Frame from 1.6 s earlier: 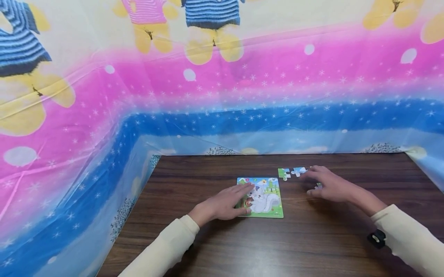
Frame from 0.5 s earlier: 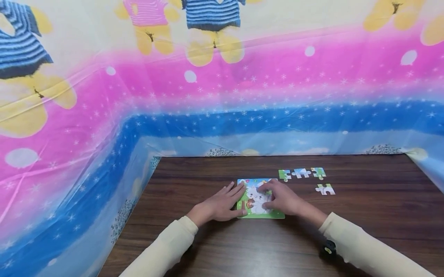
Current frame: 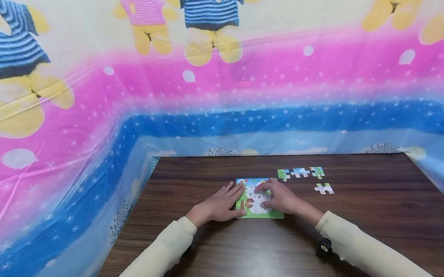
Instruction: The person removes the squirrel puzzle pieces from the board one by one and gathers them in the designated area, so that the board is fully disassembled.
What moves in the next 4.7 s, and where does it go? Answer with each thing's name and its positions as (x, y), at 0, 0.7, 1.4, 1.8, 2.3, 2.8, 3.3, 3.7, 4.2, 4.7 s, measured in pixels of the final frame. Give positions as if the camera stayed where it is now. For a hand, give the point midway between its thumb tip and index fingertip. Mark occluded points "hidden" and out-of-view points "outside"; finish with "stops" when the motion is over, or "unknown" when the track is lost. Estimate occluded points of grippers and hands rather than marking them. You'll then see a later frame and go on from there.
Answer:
white center puzzle piece: (259, 197) (259, 196) (258, 195) (257, 194) (258, 195) (263, 194) (288, 192) (303, 187) stops
right hand: (252, 195) (252, 193) (251, 192) (251, 191) (252, 187) (257, 183) (283, 182) (296, 178) (298, 179) (299, 180)

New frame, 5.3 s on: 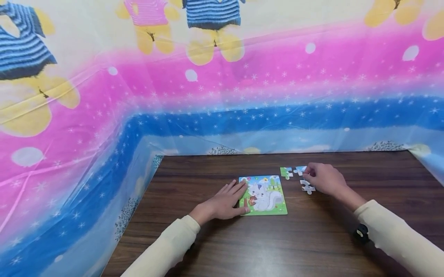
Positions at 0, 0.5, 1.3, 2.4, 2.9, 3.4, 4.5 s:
green and white edge puzzle piece: (248, 194) (248, 194) (248, 194) (248, 192) (248, 192) (248, 191) (291, 184)
right hand: (296, 175) (263, 184) (247, 193) (245, 191) (245, 187) (246, 186) (287, 179)

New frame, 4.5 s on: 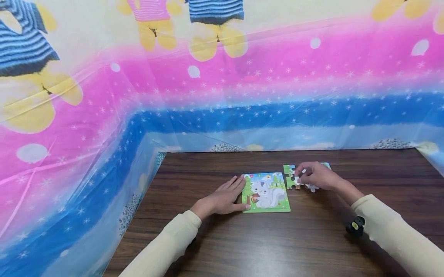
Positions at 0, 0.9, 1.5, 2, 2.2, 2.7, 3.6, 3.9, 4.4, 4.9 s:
right hand: (290, 176) (283, 183) (275, 185) (270, 199) (270, 197) (270, 196) (269, 196) (269, 195) (270, 191) (281, 189)

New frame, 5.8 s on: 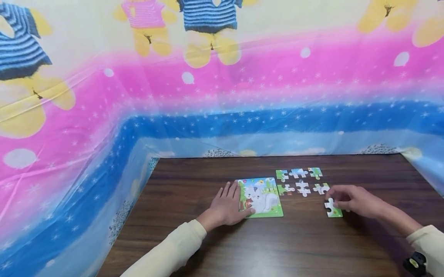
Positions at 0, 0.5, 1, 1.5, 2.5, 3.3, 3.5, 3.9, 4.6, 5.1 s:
white edge puzzle piece with squirrel body: (260, 209) (260, 209) (260, 209) (260, 209) (258, 208) (256, 207) (256, 206) (259, 206) (275, 200) (292, 206)
right hand: (319, 199) (320, 199) (319, 196) (297, 194) (252, 204) (252, 204) (251, 202) (253, 197) (271, 189) (285, 196)

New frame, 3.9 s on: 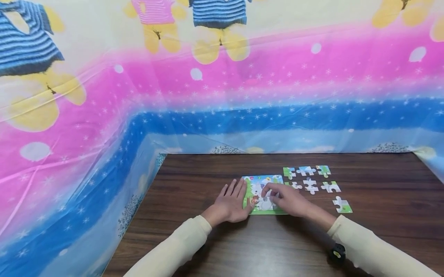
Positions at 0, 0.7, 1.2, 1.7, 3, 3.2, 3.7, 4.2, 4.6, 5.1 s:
white edge puzzle piece with squirrel body: (266, 203) (282, 197) (299, 204) (308, 203) (315, 206) stops
right hand: (260, 194) (278, 186) (292, 194) (300, 193) (296, 193) (285, 193) (258, 198) (248, 200) (245, 200) (244, 197)

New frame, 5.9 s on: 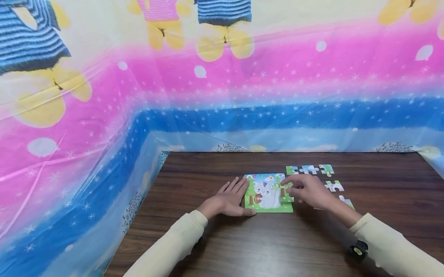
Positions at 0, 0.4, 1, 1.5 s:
green corner puzzle piece with brown patch: (287, 194) (300, 200) stops
right hand: (277, 185) (289, 190) stops

